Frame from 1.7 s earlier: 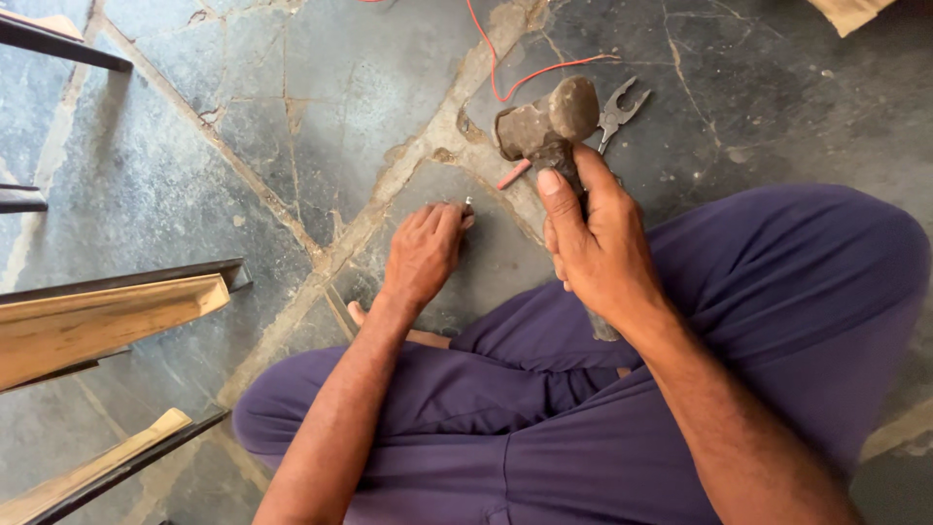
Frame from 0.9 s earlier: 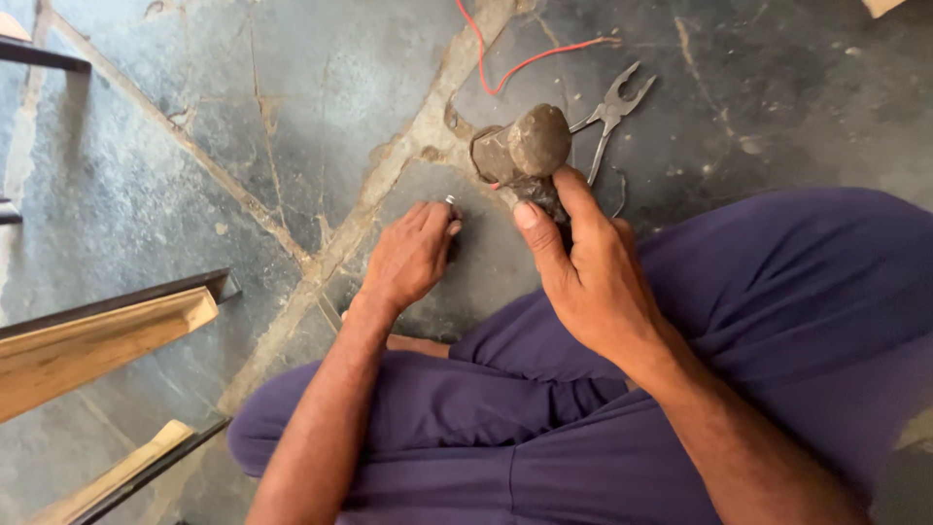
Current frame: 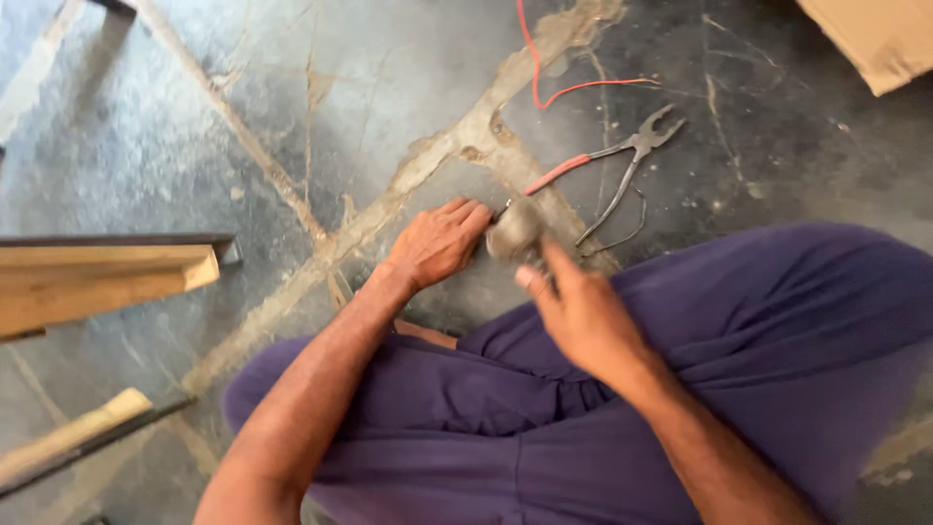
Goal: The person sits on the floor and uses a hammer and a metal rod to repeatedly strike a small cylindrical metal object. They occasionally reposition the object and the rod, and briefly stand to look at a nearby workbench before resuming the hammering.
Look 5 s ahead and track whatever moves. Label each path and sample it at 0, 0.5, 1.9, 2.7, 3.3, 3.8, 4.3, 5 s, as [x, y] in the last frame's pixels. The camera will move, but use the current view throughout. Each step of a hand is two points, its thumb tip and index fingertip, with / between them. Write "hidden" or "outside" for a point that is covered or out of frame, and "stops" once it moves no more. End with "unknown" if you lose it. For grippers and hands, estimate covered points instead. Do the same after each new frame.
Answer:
metal-handled hammer: [525, 249] [633, 187] [610, 193] [624, 188] [617, 188] [619, 186] [623, 184] [612, 190]
thin metal rod: [500, 211] [475, 167] [458, 171] [487, 215] [462, 177] [487, 170] [483, 194] [506, 200]
small dark metal cylinder: [476, 224] [476, 223] [470, 218] [516, 238] [500, 218] [500, 218] [497, 221] [496, 229]
left hand: [488, 230]/[484, 221] [486, 196]/[476, 189] [471, 242]/[444, 197] [499, 217]/[507, 210] [472, 173]/[476, 161] [493, 185]/[500, 170] [488, 199]/[503, 184] [500, 212]/[509, 197]
right hand: [522, 275]/[539, 241] [629, 211]/[607, 213] [605, 208]/[587, 221] [623, 207]/[592, 199] [617, 206]/[587, 203] [618, 202]/[587, 202] [621, 201]/[591, 206] [607, 214]/[588, 207]

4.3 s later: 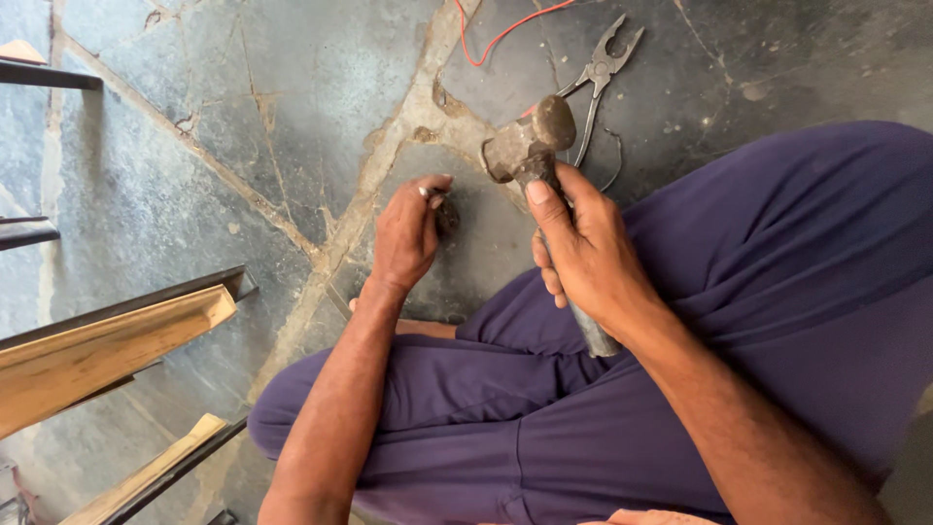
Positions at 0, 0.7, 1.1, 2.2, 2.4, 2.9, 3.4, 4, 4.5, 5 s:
metal-handled hammer: [538, 165] [533, 171] [491, 211] [550, 167] [534, 181] [483, 212] [472, 220] [500, 122] [486, 154] [486, 154]
thin metal rod: [429, 194] [454, 195] [449, 190] [436, 175] [438, 182] hidden hidden [428, 168] [436, 174] [458, 198]
left hand: [436, 197]/[445, 180] [451, 207]/[455, 191] [457, 211]/[464, 189] [444, 194]/[443, 187] [440, 202]/[443, 189] [447, 220]/[456, 199] [442, 220]/[450, 200] [434, 189]/[432, 183] [442, 208]/[451, 184] [452, 244]/[428, 191]
right hand: [532, 185]/[517, 191] [523, 201]/[517, 192] [485, 235]/[496, 178] [540, 200]/[536, 184] [528, 212]/[531, 197] [482, 236]/[491, 194] [458, 242]/[475, 212] [495, 152]/[521, 106] [437, 206]/[439, 149] [459, 188]/[471, 184]

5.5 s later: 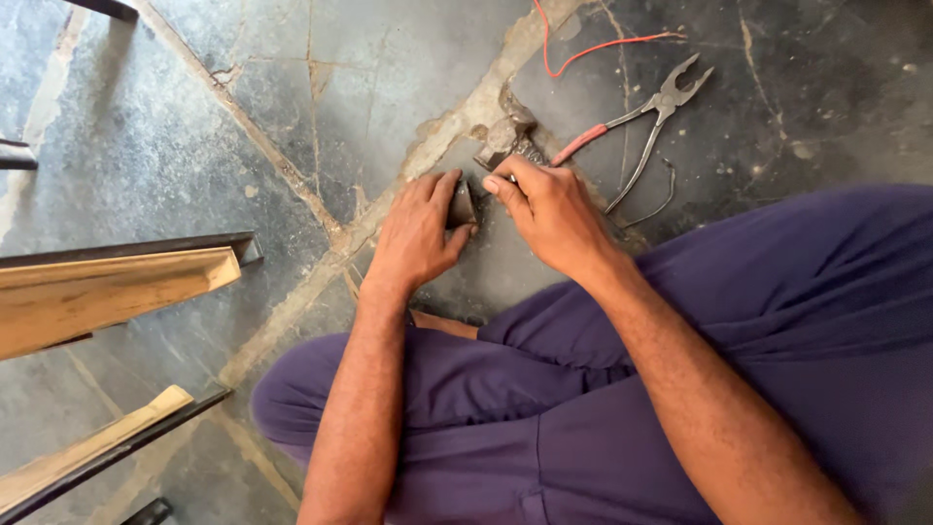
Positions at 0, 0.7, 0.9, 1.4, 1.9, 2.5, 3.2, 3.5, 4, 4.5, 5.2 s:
thin metal rod: [499, 184] [499, 181] [496, 181] [496, 194] [498, 194] [490, 187] [479, 183] [503, 177] [514, 188] [513, 168] [527, 158]
small dark metal cylinder: [461, 204] [475, 213] [475, 216] [471, 222] [476, 221] [481, 224] [474, 230] [480, 226] [468, 219] [469, 215] [483, 207]
left hand: [466, 230]/[452, 170] [492, 232]/[476, 174] [497, 220]/[484, 184] [489, 254]/[470, 194] [488, 215]/[484, 187] [485, 203]/[487, 192] [477, 206]/[478, 193] [495, 259]/[476, 181] [475, 245]/[469, 186] [493, 238]/[463, 184] [495, 236]/[489, 180]
right hand: [490, 180]/[499, 180] [483, 183]/[498, 187] [479, 185]/[494, 189] [482, 189]/[494, 187] [482, 197]/[488, 193] [580, 140]/[639, 78] [472, 198]/[477, 155] [497, 160]/[504, 150] [503, 162]/[516, 165] [501, 162]/[514, 165] [545, 127]/[547, 142]

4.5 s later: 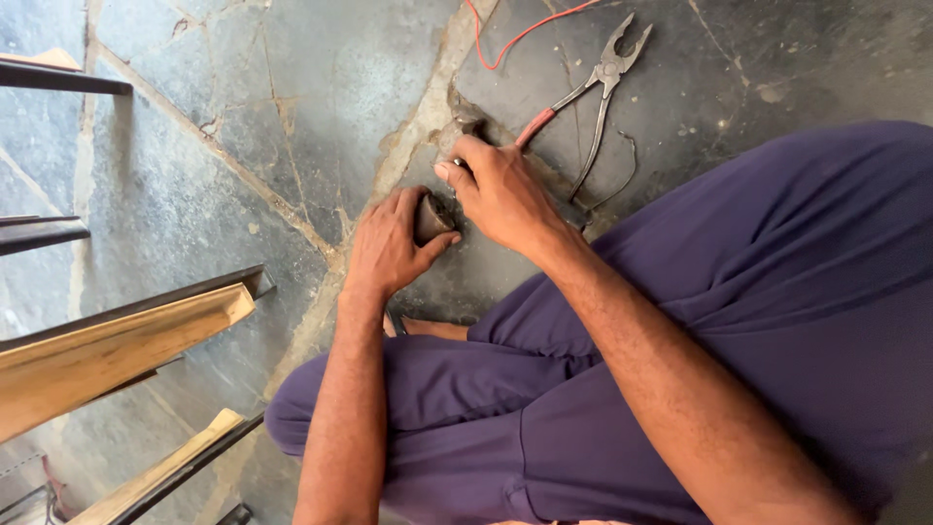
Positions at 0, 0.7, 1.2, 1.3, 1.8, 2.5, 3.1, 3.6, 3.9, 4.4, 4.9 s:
metal-handled hammer: [465, 133] [465, 133] [465, 133] [465, 133] [465, 133] [533, 93] [519, 135] [515, 143] [482, 171] [497, 158] [503, 156]
thin metal rod: [456, 169] [464, 158] [461, 163] [462, 161] [459, 158] [463, 158] [457, 153] [466, 168] [469, 180] [479, 174] [469, 179]
small dark metal cylinder: [432, 219] [443, 210] [439, 191] [433, 194] [450, 199] [454, 200] hidden hidden hidden hidden hidden
left hand: [457, 238]/[423, 190] [457, 236]/[446, 183] [451, 213]/[433, 162] [453, 204]/[431, 166] [460, 179]/[461, 161] [456, 182]/[463, 167] [456, 174]/[458, 159] [460, 188]/[464, 173] [467, 189]/[465, 173] [469, 187]/[470, 171] [457, 196]/[461, 180]
right hand: [441, 165]/[459, 166] [473, 127]/[482, 140] [455, 146]/[470, 150] [455, 149]/[469, 153] [464, 134]/[482, 114] [507, 141]/[524, 90] [509, 167]/[519, 130] [514, 174]/[535, 122] [491, 198]/[505, 144] [511, 193]/[533, 157] [505, 192]/[524, 143]

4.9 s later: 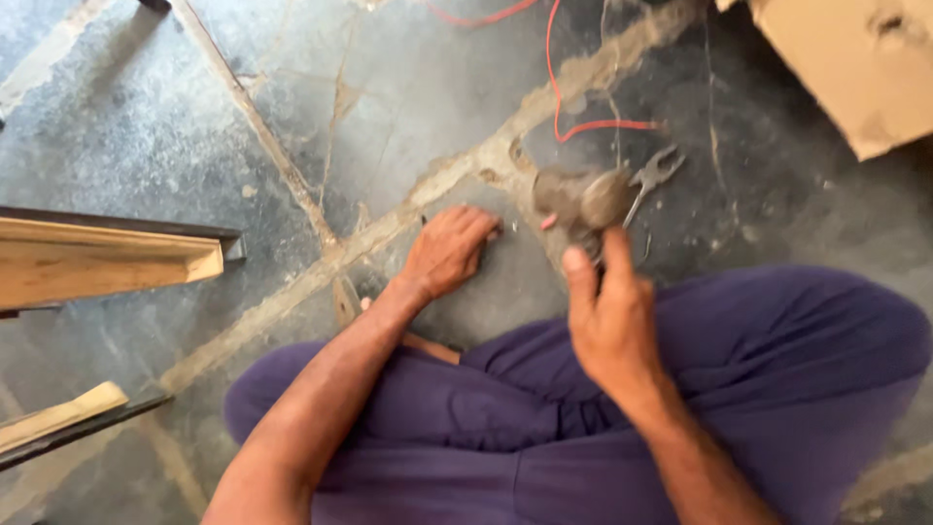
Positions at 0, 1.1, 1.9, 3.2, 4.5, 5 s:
metal-handled hammer: [583, 226] [597, 222] [522, 222] [616, 178] [528, 223] [531, 225]
thin metal rod: [500, 229] [463, 207] hidden [471, 191] hidden [489, 221]
left hand: [483, 240]/[493, 227] [479, 221]/[473, 217] [487, 236]/[477, 229] [487, 204]/[491, 198] [492, 233]/[487, 223] [488, 235]/[476, 230]
right hand: [569, 256]/[592, 219] [587, 247]/[604, 212] [521, 253]/[540, 208] [606, 209]/[612, 176] [532, 257]/[549, 211] [530, 253]/[551, 210]

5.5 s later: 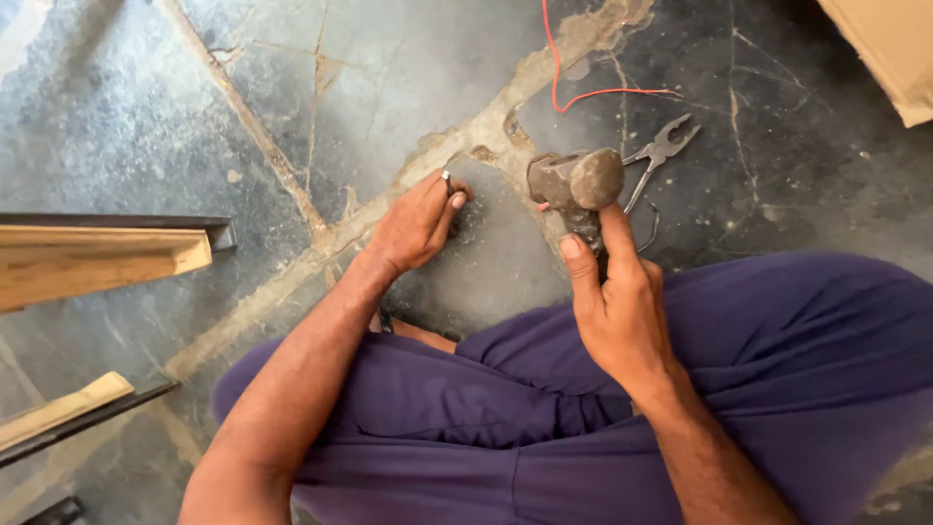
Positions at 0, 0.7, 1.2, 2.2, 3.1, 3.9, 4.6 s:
metal-handled hammer: [580, 210] [509, 240] [502, 216] [569, 207] [708, 239] [586, 206] [523, 227]
thin metal rod: [448, 182] hidden hidden [453, 203] [480, 209] [439, 174] [453, 205]
left hand: [459, 196]/[461, 194] [469, 218]/[461, 212] [471, 224]/[468, 208] [463, 214]/[463, 209] [478, 225]/[466, 218] [451, 193]/[453, 188] [454, 218]/[448, 210]
right hand: [569, 239]/[596, 190] [508, 268]/[531, 215] [503, 254]/[525, 207] [562, 234]/[587, 189] [542, 278]/[558, 256] [574, 229]/[587, 189] [517, 258]/[546, 197]

